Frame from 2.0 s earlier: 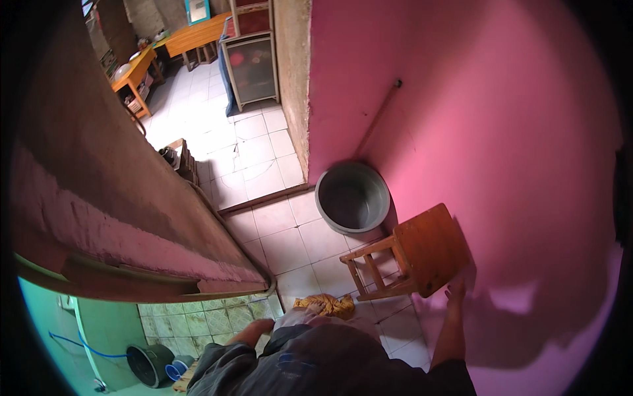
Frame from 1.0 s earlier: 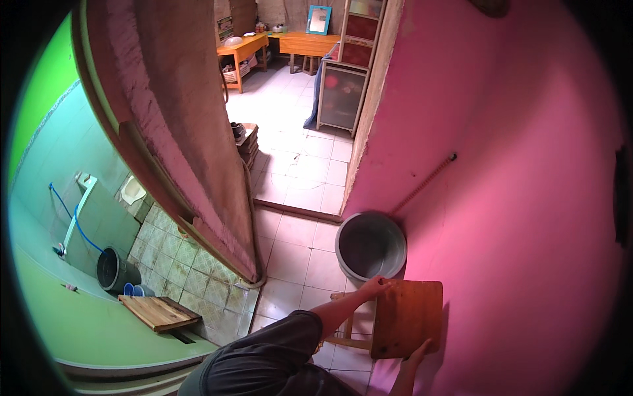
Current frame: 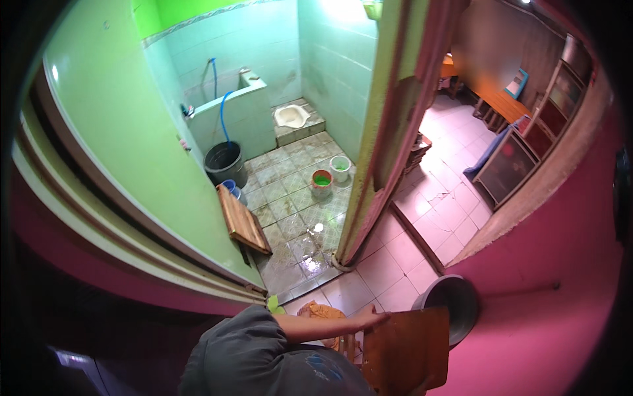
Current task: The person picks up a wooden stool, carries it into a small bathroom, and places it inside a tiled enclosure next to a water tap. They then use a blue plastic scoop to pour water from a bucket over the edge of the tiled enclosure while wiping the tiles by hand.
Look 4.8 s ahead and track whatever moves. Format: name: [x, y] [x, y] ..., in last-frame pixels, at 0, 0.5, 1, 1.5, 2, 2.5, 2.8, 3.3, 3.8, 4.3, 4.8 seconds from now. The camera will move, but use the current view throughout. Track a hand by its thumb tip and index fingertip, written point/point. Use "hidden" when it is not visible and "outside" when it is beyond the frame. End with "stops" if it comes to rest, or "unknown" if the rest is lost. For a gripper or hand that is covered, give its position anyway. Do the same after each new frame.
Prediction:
wooden stool: [394, 352] [356, 303] [307, 253] [291, 211] [279, 183] [276, 166] [281, 156] [286, 148] [273, 137] [267, 117] [263, 111]
left hand: [391, 314]/[375, 314] [300, 269]/[305, 281] [240, 220]/[242, 233] [223, 169]/[223, 182] [219, 158]/[220, 166] [227, 151]/[229, 153] [222, 145]/[227, 146] [236, 141]/[241, 142] [231, 127]/[241, 128] [230, 106]/[240, 109] [234, 98]/[240, 100]
right hand: [432, 364]/[426, 360] [406, 303]/[402, 300] [340, 244]/[338, 243] [311, 192]/[310, 194] [300, 150]/[297, 151] [302, 124]/[297, 127] [303, 112]/[299, 115] [302, 100]/[297, 105] [286, 93]/[282, 98] [281, 77]/[277, 81] [280, 72]/[277, 80]

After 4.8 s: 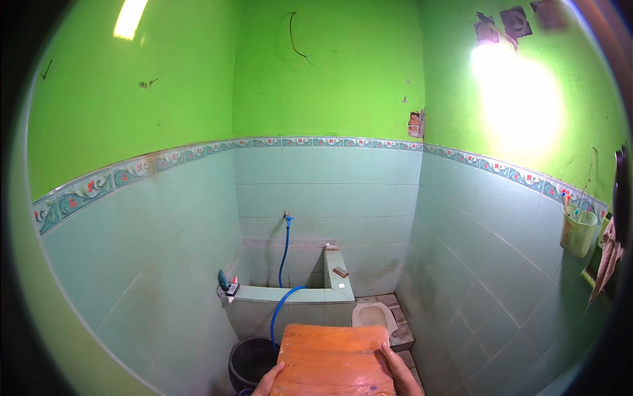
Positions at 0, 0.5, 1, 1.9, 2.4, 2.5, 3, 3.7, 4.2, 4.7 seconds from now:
wooden stool: [332, 362] [340, 352] [351, 345] [357, 338] [348, 334] [350, 331] [316, 261] [297, 215] [301, 206] [303, 201]
left hand: [282, 364]/[294, 360] [291, 357]/[306, 358] [300, 342]/[316, 345] [313, 330]/[327, 335] [301, 318]/[317, 321] [301, 307]/[319, 308] [270, 174]/[278, 180] [236, 100]/[253, 105] [250, 104]/[264, 106] unknown
right hand: [385, 344]/[373, 343] [383, 339]/[377, 343] [394, 337]/[388, 342] [402, 333]/[396, 336] [404, 317]/[400, 319] [409, 310]/[404, 309] [408, 190]/[405, 174] [337, 109]/[335, 107] [328, 112]/[325, 110] [325, 116]/[321, 115]

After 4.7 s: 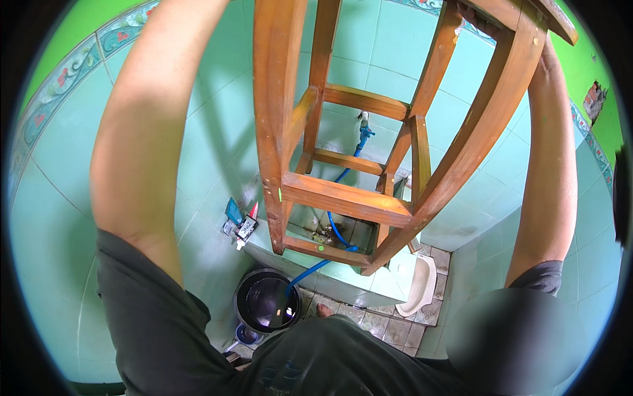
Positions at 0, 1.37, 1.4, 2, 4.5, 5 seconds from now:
wooden stool: [371, 137] [354, 134] [353, 134] [345, 142] [315, 147] [287, 177]
right hand: outside [498, 5]/outside [501, 6]/outside [533, 11]/outside unknown

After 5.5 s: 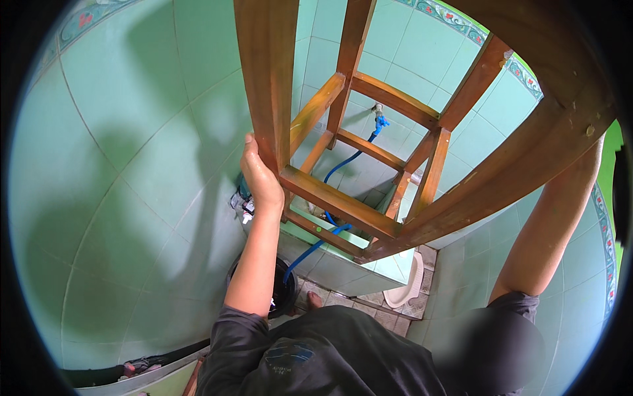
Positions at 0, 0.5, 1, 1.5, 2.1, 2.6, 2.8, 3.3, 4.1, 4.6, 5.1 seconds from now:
wooden stool: [371, 144] [417, 146] [351, 121] [304, 158] [315, 156] [313, 161] [312, 160] [302, 165] [288, 171] [292, 168] [305, 161]
blue hose: [335, 225] [335, 225] [335, 225] [335, 225] [385, 203] [366, 177] [362, 179] [376, 172] [393, 200] [359, 208] [359, 208]
left hand: [241, 139]/[263, 126] [294, 66]/[268, 70] [216, 78]/[213, 79] [180, 90]/[191, 89] [208, 81]/[211, 91] [215, 99]/[219, 105] [213, 102]/[217, 105] [183, 96]/[193, 99] [147, 104]/[159, 106] [162, 87]/[170, 91] [186, 77]/[190, 85]

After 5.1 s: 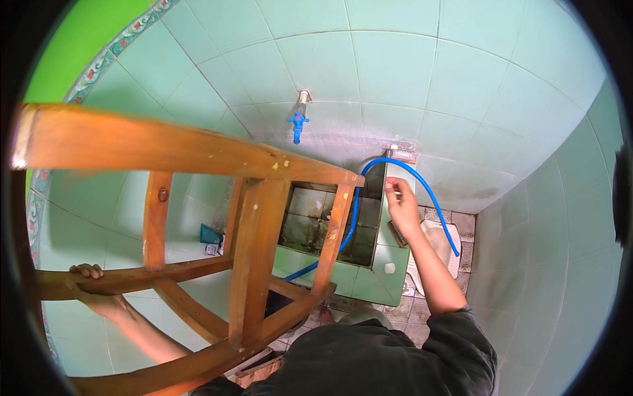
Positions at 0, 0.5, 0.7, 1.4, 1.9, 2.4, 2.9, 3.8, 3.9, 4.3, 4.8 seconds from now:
wooden stool: [198, 233] [199, 232] [198, 236] [201, 230] [153, 235] [161, 230] [167, 239] [161, 242] [167, 241] [158, 238] [149, 210]
blue hose: [357, 198] [357, 198] [359, 206] [362, 210] [310, 267] stops
left hand: [68, 276]/[76, 266] [68, 272]/[76, 263] [66, 271]/[75, 263] [69, 268]/[76, 259] [74, 255]/[81, 252] [64, 244]/[67, 239] [58, 242]/[68, 234] [59, 269]/[65, 256] [59, 267]/[66, 252] [62, 261]/[71, 255] [75, 246]/[76, 240]
right hand: [391, 186]/[390, 182] [340, 251]/[330, 244] [330, 256]/[328, 249] [353, 237]/[355, 232] [261, 213]/[293, 188] [265, 148]/[276, 149] [275, 152]/[269, 163] [276, 156]/[283, 171] [280, 151]/[286, 166] [266, 161]/[253, 157] [246, 166]/[256, 161]

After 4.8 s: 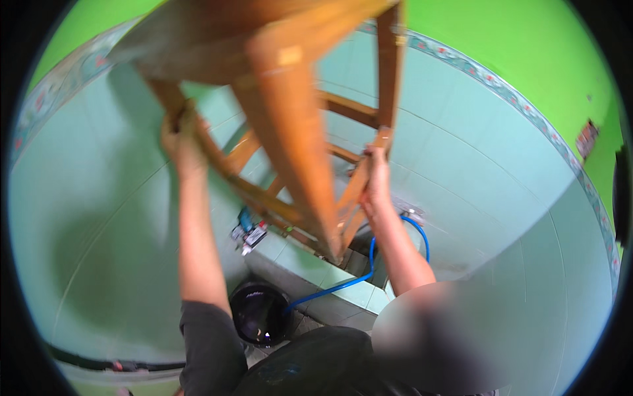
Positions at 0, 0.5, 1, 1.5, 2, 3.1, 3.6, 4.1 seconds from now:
wooden stool: [297, 129] [286, 132] [283, 140] [293, 136] [288, 136] [333, 137] [343, 137] [327, 136]
left hand: [188, 100]/[186, 101] [174, 110]/[180, 100] [178, 118]/[186, 118] [176, 118]/[186, 117] [178, 121]/[192, 114] [299, 63]/[289, 72] [300, 70]/[291, 77] [275, 98]/[268, 101]
right hand: [369, 145]/[364, 151] [359, 145]/[355, 151] [357, 150]/[357, 155] [350, 151]/[351, 157] [355, 156]/[354, 163] [395, 146]/[380, 149] [393, 153]/[385, 160] [386, 160]/[378, 166]

